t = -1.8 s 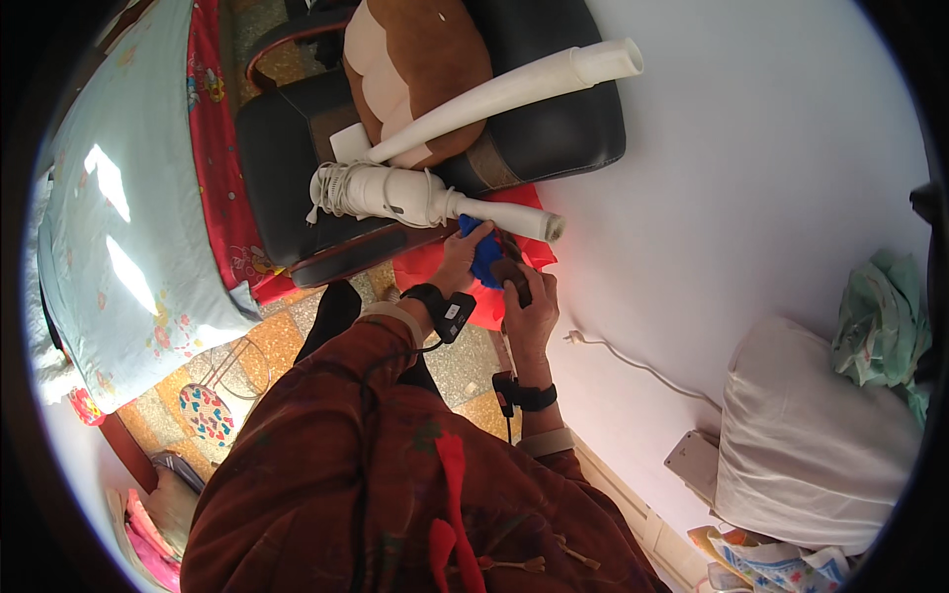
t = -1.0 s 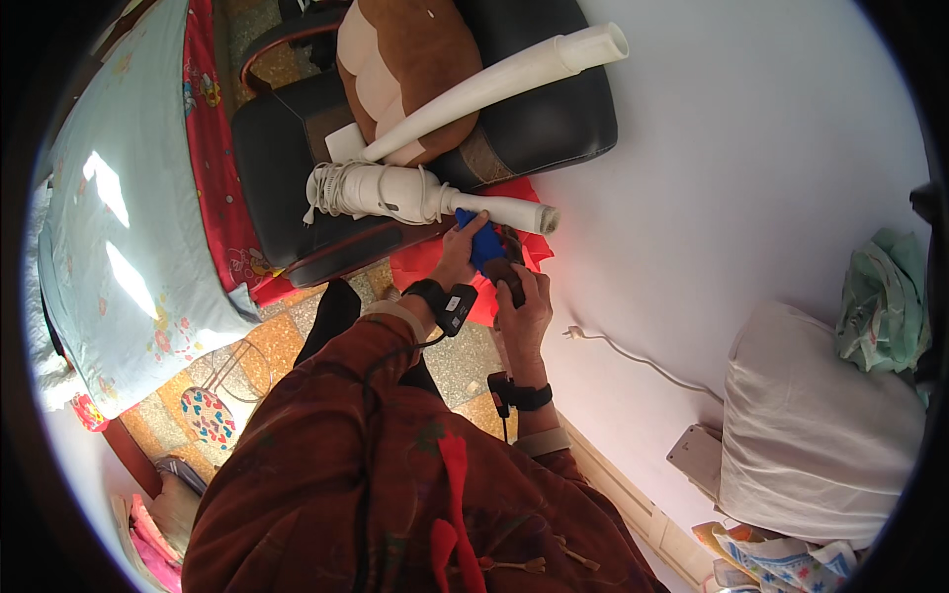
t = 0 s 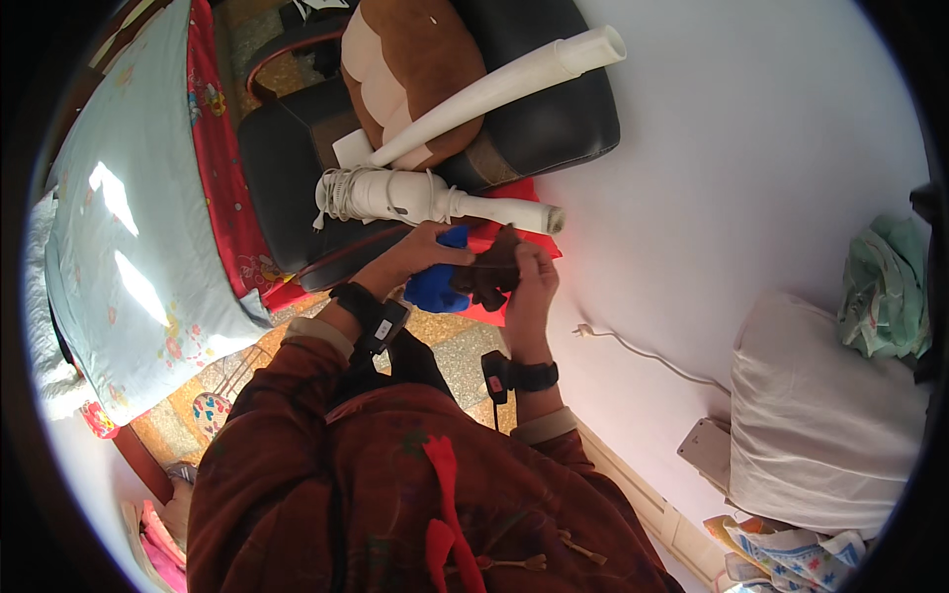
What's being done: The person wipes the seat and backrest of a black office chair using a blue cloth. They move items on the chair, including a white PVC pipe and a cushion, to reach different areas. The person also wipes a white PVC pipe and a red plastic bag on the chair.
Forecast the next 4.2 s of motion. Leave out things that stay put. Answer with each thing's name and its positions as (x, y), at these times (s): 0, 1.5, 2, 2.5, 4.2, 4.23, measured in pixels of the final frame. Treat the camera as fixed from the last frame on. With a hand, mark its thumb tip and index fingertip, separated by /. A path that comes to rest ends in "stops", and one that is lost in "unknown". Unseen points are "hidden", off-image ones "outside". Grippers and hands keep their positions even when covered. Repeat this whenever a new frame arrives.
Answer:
dark brown cloth: (491, 271) (480, 292) (502, 262) (479, 253) (454, 241) (448, 242)
left hand: (471, 259)/(470, 248) (475, 269)/(478, 252) (477, 265)/(469, 262) (441, 259)/(438, 258) (422, 246)/(420, 250) (421, 245)/(419, 249)
right hand: (522, 247)/(515, 252) (501, 257)/(492, 253) (528, 235)/(534, 217) (509, 239)/(525, 205) (473, 238)/(492, 198) (467, 240)/(482, 198)

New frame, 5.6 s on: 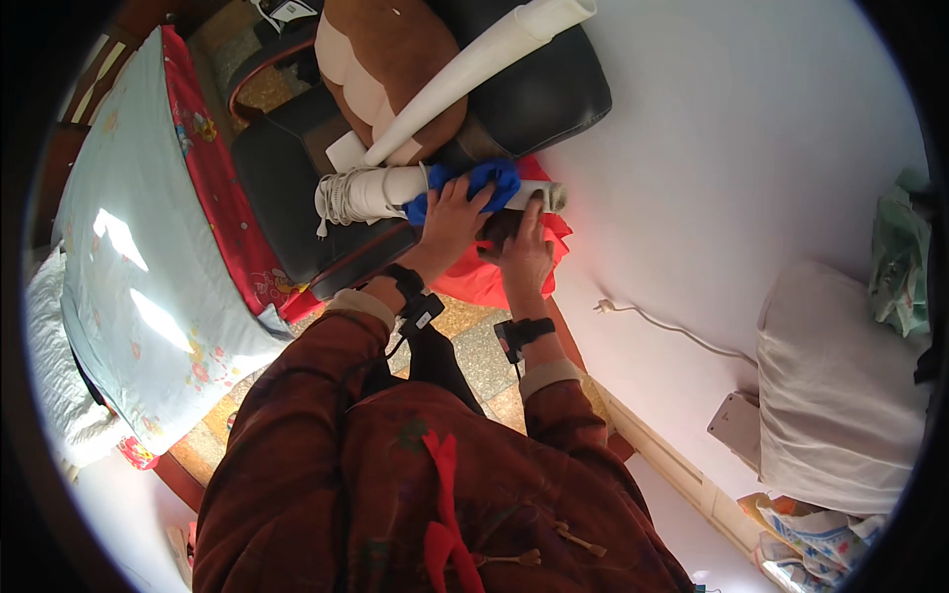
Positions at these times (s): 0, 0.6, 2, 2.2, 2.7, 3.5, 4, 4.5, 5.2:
blue cloth: (474, 184) (470, 166) (486, 198) (475, 209) (464, 221) (390, 213) (386, 239) (378, 255) (358, 270)
dark brown cloth: (503, 228) (473, 223) (517, 221) (524, 221) (491, 217) (403, 214) (410, 214) (420, 212) (384, 212)
left hand: (484, 215)/(496, 182) (471, 196)/(465, 174) (490, 229)/(502, 189) (494, 235)/(505, 196) (464, 255)/(471, 211) (393, 238)/(373, 203) (383, 237)/(366, 210) (373, 244)/(363, 223) (355, 253)/(353, 248)
right hand: (508, 236)/(537, 200) (482, 237)/(505, 186) (494, 240)/(527, 195) (500, 240)/(523, 200) (482, 249)/(493, 202) (414, 220)/(412, 191) (422, 219)/(415, 188) (427, 227)/(416, 203) (390, 212)/(381, 189)

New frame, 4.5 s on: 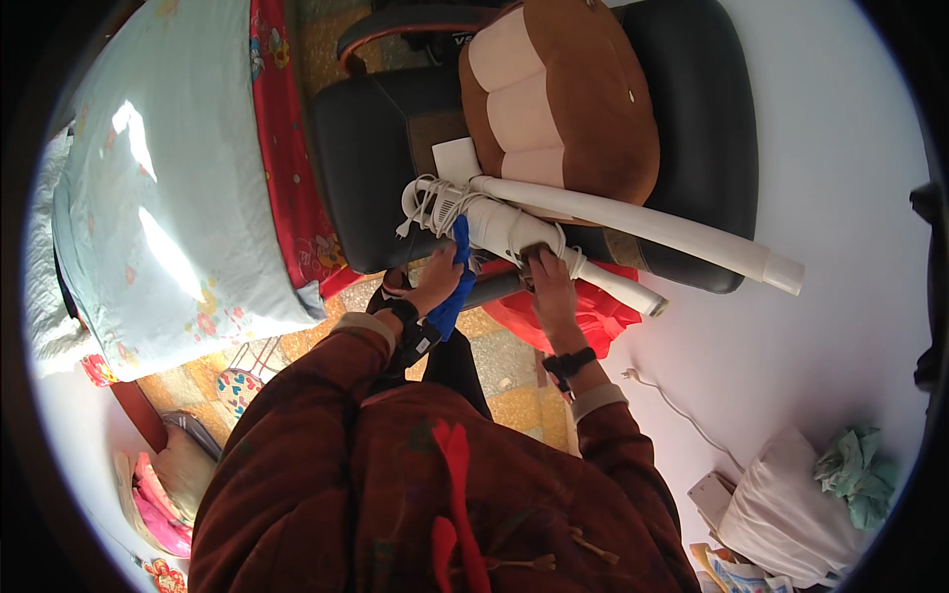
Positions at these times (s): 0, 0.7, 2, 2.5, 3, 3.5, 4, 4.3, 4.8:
blue cloth: (460, 276) (436, 285) (444, 283) (466, 232) (486, 283) (597, 212) (519, 191) (492, 234) (483, 240)
dark brown cloth: (531, 264) (489, 244) (496, 250) (511, 250) (522, 256) (683, 250) (552, 190) (511, 179) (545, 232)
left hand: (460, 264)/(451, 238) (440, 269)/(435, 260) (445, 264)/(433, 243) (483, 252)/(477, 216) (499, 257)/(490, 230) (599, 244)/(608, 201) (519, 215)/(520, 185) (497, 203)/(492, 185) (485, 240)/(475, 219)
right hand: (533, 280)/(530, 254) (496, 247)/(493, 220) (506, 257)/(497, 235) (520, 246)/(521, 219) (535, 251)/(521, 230) (709, 258)/(714, 223) (556, 216)/(556, 195) (514, 206)/(513, 192) (545, 249)/(548, 223)

